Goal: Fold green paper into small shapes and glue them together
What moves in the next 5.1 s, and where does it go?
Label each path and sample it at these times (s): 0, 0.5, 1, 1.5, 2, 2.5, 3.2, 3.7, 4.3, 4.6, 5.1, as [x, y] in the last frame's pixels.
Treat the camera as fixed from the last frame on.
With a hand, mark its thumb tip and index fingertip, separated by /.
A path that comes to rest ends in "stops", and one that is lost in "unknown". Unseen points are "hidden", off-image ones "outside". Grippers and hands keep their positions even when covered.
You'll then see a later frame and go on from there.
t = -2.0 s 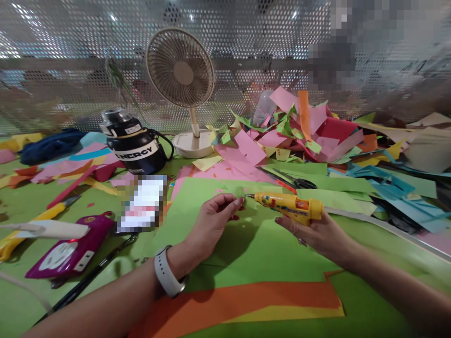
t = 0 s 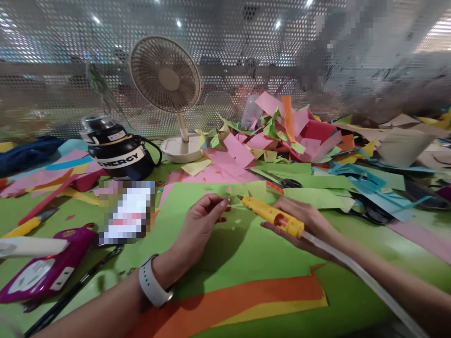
yellow hot glue gun: [276, 218] [306, 197] [302, 196] stops
folded green paper strip: [243, 192] [238, 192] [239, 195] [242, 204] [234, 210] [234, 210] [234, 210] [234, 210] [235, 207] stops
left hand: [231, 202]/[227, 204] [226, 199]/[221, 199] [229, 203]/[223, 203] [227, 218]/[224, 219] [215, 224]/[213, 225] [215, 230]/[216, 232] [218, 227]/[216, 232] stops
right hand: [269, 225]/[274, 223] [300, 204]/[307, 195] [302, 208]/[300, 189] [271, 197]/[264, 193] [212, 194]/[211, 183] [207, 199]/[205, 190] [230, 173]/[222, 178] [243, 173]/[232, 184] [242, 186]/[235, 195] [236, 185]/[232, 193] [250, 186]/[224, 190]

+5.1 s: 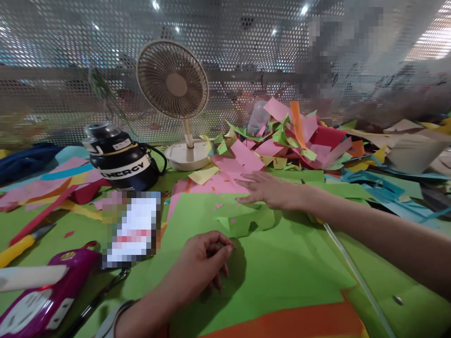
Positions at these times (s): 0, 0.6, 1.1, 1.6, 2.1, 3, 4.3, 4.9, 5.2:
folded green paper strip: [247, 221] [247, 221] [247, 221] [236, 219] [243, 218] [240, 224] [252, 227] [249, 229] [250, 231]
left hand: [236, 248]/[232, 253] [238, 247]/[230, 253] [235, 238]/[226, 242] [229, 237]/[225, 240] [234, 233]/[231, 226] [243, 230]/[233, 230] [246, 235]/[238, 237] [257, 247]/[232, 225] [257, 244]/[234, 223]
right hand: [262, 197]/[235, 201] [270, 191]/[239, 193] [270, 221]/[248, 198] [249, 218]/[236, 187] [255, 214]/[243, 185] [253, 255]/[238, 218] [263, 227]/[251, 201] [259, 227]/[245, 207] [258, 228]/[245, 208]

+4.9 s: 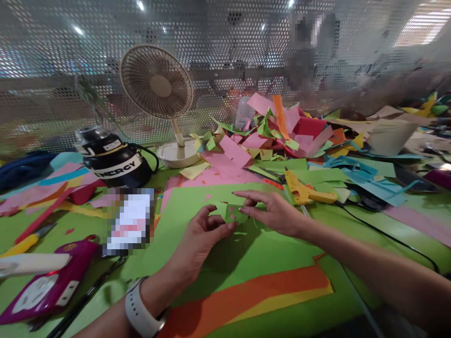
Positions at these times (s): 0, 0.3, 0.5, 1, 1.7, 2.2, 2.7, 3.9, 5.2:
folded green paper strip: [234, 212] [234, 214] [231, 214] [231, 214] [231, 215] [240, 213] [238, 211] [241, 203] [336, 218]
left hand: [237, 224]/[219, 210] [237, 222]/[220, 208] [238, 220]/[220, 205] [236, 219]/[221, 203] [236, 221]/[218, 198] [234, 222]/[230, 220] [234, 220]/[228, 222] [229, 215]/[226, 215] [304, 215]/[299, 224]
right hand: [241, 209]/[230, 193] [240, 210]/[229, 194] [240, 211]/[229, 194] [239, 211]/[228, 193] [241, 216]/[227, 199] [245, 208]/[234, 190] [262, 196]/[246, 183] [309, 196]/[306, 189] [306, 194]/[297, 182]

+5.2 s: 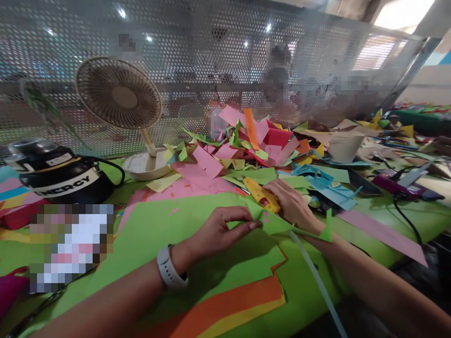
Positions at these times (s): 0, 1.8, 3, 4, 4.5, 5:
yellow hot glue gun: [263, 196] [239, 225] hidden [237, 226] stops
folded green paper strip: [285, 226] [201, 214] stops
left hand: [258, 225]/[254, 234] [195, 223]/[193, 228] [195, 225]/[195, 229] stops
right hand: [268, 203]/[260, 192] [223, 240]/[227, 236] unknown

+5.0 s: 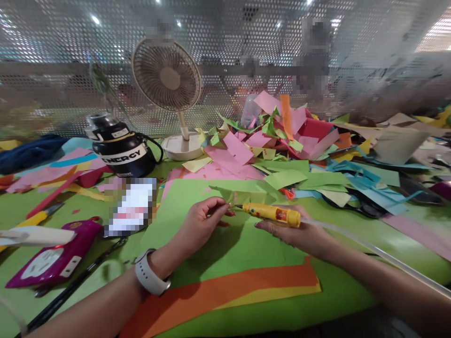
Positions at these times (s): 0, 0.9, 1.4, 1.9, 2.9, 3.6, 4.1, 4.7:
yellow hot glue gun: [273, 214] [294, 191] stops
folded green paper strip: [237, 197] [197, 168] [186, 174] [184, 176] [228, 189] [234, 193] [234, 196] [237, 198]
left hand: [233, 207]/[233, 211] [186, 184]/[181, 183] [179, 185]/[176, 186] [180, 184]/[179, 185] [224, 194]/[224, 199] [232, 200]/[233, 203] [232, 203]/[232, 207] [230, 204]/[233, 209]
right hand: [256, 223]/[263, 226] [305, 199]/[290, 181] [218, 193]/[216, 177] [207, 204]/[208, 186] [253, 202]/[239, 183] [249, 219]/[232, 194] [245, 221]/[234, 194] [243, 232]/[232, 201]

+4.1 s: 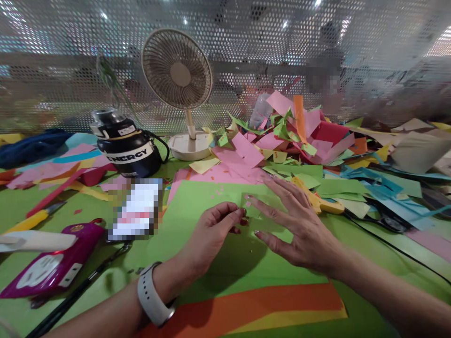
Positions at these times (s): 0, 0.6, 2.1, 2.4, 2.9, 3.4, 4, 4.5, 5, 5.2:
folded green paper strip: [249, 204] [252, 206] [255, 208] [259, 211] [259, 212] [260, 213] [260, 214] [256, 215] [255, 209] [255, 209]
left hand: [247, 211]/[247, 216] [246, 213]/[248, 219] [250, 215]/[250, 218] [255, 220]/[255, 224] [257, 223]/[252, 226] [257, 225]/[252, 225] [257, 225]/[252, 226] [261, 226]/[255, 234] [257, 224]/[253, 220] [260, 225]/[255, 218]
right hand: [261, 232]/[249, 202] [259, 245]/[247, 210] [265, 224]/[255, 196] [269, 207]/[258, 191] [270, 207]/[259, 192] [270, 208]/[259, 191] [270, 208]/[259, 192] [266, 213]/[256, 196] [272, 203]/[264, 184] [271, 207]/[262, 185]

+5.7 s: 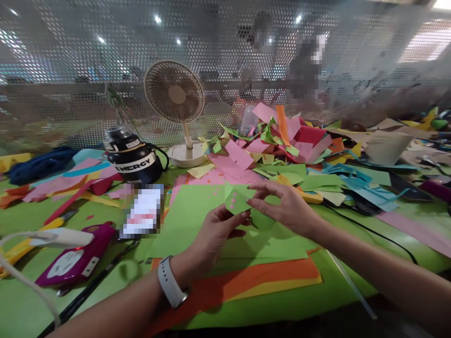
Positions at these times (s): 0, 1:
folded green paper strip: [243, 202] [237, 212]
left hand: [251, 213]/[247, 213] [239, 209]/[233, 209]
right hand: [250, 201]/[248, 189] [312, 207]/[296, 185]

